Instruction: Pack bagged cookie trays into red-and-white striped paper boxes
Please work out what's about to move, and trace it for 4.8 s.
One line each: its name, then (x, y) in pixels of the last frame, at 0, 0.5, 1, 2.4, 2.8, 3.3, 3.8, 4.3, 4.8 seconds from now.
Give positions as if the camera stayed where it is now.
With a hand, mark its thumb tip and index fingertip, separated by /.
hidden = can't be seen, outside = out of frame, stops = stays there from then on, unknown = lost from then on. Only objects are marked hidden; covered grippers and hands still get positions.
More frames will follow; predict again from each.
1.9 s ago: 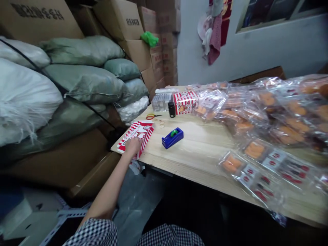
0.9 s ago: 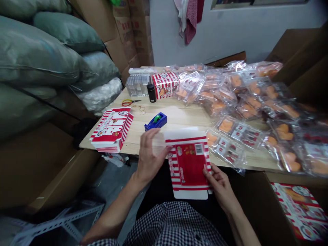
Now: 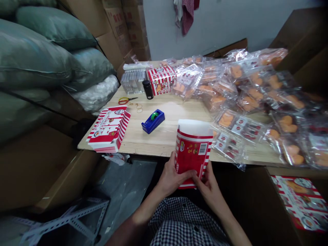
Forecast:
red-and-white striped paper box: (193, 153) (195, 169) (191, 174) (188, 181) (187, 183) (188, 180) (188, 187) stops
left hand: (196, 172)/(186, 153) (192, 174)/(189, 164) (185, 162)/(184, 157) (173, 155)/(175, 155) (176, 153)/(175, 155) (179, 149)/(181, 145) (180, 163)/(185, 161) (184, 162)/(189, 158) (184, 161)/(190, 159)
right hand: (194, 171)/(202, 153) (208, 171)/(200, 160) (196, 170)/(195, 164) (203, 161)/(200, 156) (198, 156)/(199, 157) (198, 153)/(193, 146) (201, 165)/(198, 163) (199, 163)/(192, 159) (197, 162)/(191, 160)

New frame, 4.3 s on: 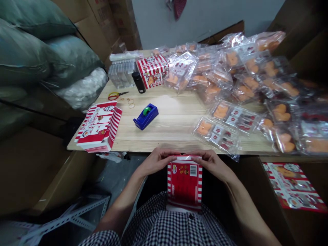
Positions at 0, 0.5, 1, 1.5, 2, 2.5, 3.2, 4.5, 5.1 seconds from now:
red-and-white striped paper box: (184, 182) (185, 182) (186, 187) (184, 184) (185, 186) (186, 183) hidden (185, 133) (177, 139)
left hand: (177, 159)/(183, 154) (177, 157)/(184, 154) (175, 168)/(184, 160) (174, 164)/(182, 157) (172, 159)/(177, 150) (141, 119)/(138, 122) (136, 126)/(136, 129) (186, 125)/(172, 114) (175, 130)/(174, 134)
right hand: (192, 158)/(186, 154) (191, 157)/(186, 155) (198, 166)/(189, 160) (194, 163)/(187, 158) (191, 163)/(186, 160) (194, 164)/(188, 161) unknown

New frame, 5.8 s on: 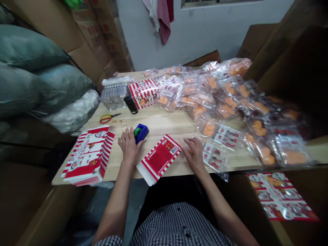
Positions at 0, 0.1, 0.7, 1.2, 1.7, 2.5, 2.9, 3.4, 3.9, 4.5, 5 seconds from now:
red-and-white striped paper box: (159, 159) (159, 159) (165, 152) (168, 152) (166, 152) (171, 158) (170, 160) (168, 159) (164, 156) (176, 156) (175, 157)
bagged cookie tray: (211, 154) (206, 152) (233, 148) (147, 155) (121, 177) (136, 182) (143, 176) (138, 167) (155, 148) (176, 151) (174, 152)
left hand: (144, 139)/(133, 128) (149, 141)/(140, 130) (187, 155)/(179, 137) (141, 165)/(138, 159) (117, 184)/(115, 179) (130, 187)/(133, 177) (143, 176)/(144, 170) (130, 168)/(134, 164) (153, 155)/(156, 145) (163, 153)/(169, 144) (167, 153)/(166, 143)
right hand: (185, 149)/(185, 141) (193, 158)/(195, 145) (237, 162)/(237, 159) (169, 180)/(166, 155) (167, 167)/(152, 146) (170, 176)/(153, 152) (170, 176)/(153, 153) (163, 175)/(152, 149) (157, 168)/(168, 138) (194, 146)/(188, 144) (185, 149)/(185, 148)

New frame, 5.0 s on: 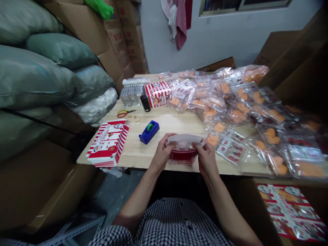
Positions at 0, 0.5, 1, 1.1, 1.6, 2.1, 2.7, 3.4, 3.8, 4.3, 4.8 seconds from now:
red-and-white striped paper box: (183, 150) (182, 149) (184, 151) (184, 150) (184, 166) (179, 199) (181, 196) stops
left hand: (177, 145)/(177, 137) (171, 145)/(175, 142) (174, 142)/(178, 139) (174, 144)/(178, 140) (174, 144)/(177, 142) (167, 171)/(168, 169) (174, 172)/(177, 170) (179, 169)/(183, 165) (179, 169)/(182, 168) (177, 172)/(181, 171) (175, 174)/(181, 168)
right hand: (193, 143)/(194, 143) (192, 142)/(192, 142) (198, 145)/(194, 140) (197, 147)/(195, 142) (197, 147)/(196, 147) (191, 174)/(190, 172) (188, 174)/(185, 171) (189, 170)/(184, 166) (188, 170)/(186, 168) (188, 173)/(185, 170) (190, 172)/(184, 171)

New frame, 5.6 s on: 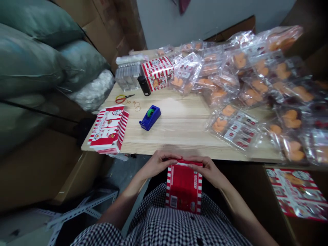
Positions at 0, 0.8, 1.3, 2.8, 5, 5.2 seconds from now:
red-and-white striped paper box: (184, 186) (194, 164) (203, 137) (198, 134) hidden hidden
red-and-white striped paper box: (109, 126) (109, 126) (109, 126) (109, 126) (151, 125) (181, 145)
left hand: (177, 162)/(181, 157) (142, 120)/(142, 123) (141, 128)/(141, 130) (188, 150)/(200, 144) (131, 137)/(139, 139) (164, 145)/(160, 136)
right hand: (189, 166)/(183, 159) (206, 151)/(203, 142) (218, 131)/(220, 121) (238, 150)/(234, 137) (213, 137)/(212, 125) (194, 145)/(192, 137)

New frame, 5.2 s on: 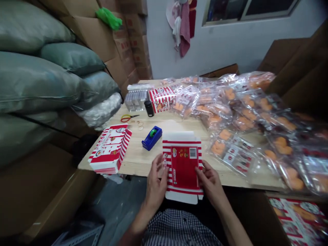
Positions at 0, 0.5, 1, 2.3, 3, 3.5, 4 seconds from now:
red-and-white striped paper box: (183, 167) (196, 165) (198, 164) (192, 197) (192, 205) (192, 206) (194, 212)
left hand: (167, 166)/(164, 156) (197, 182)/(183, 157) (195, 175)/(193, 166) (175, 164)/(178, 166) (179, 169)/(175, 163) (181, 172)/(185, 169) (183, 179)/(188, 179)
right hand: (197, 167)/(194, 158) (203, 172)/(207, 159) (201, 175)/(207, 158) (204, 178)/(206, 163) (204, 173)/(204, 166) (201, 174)/(199, 172) (204, 184)/(201, 183)

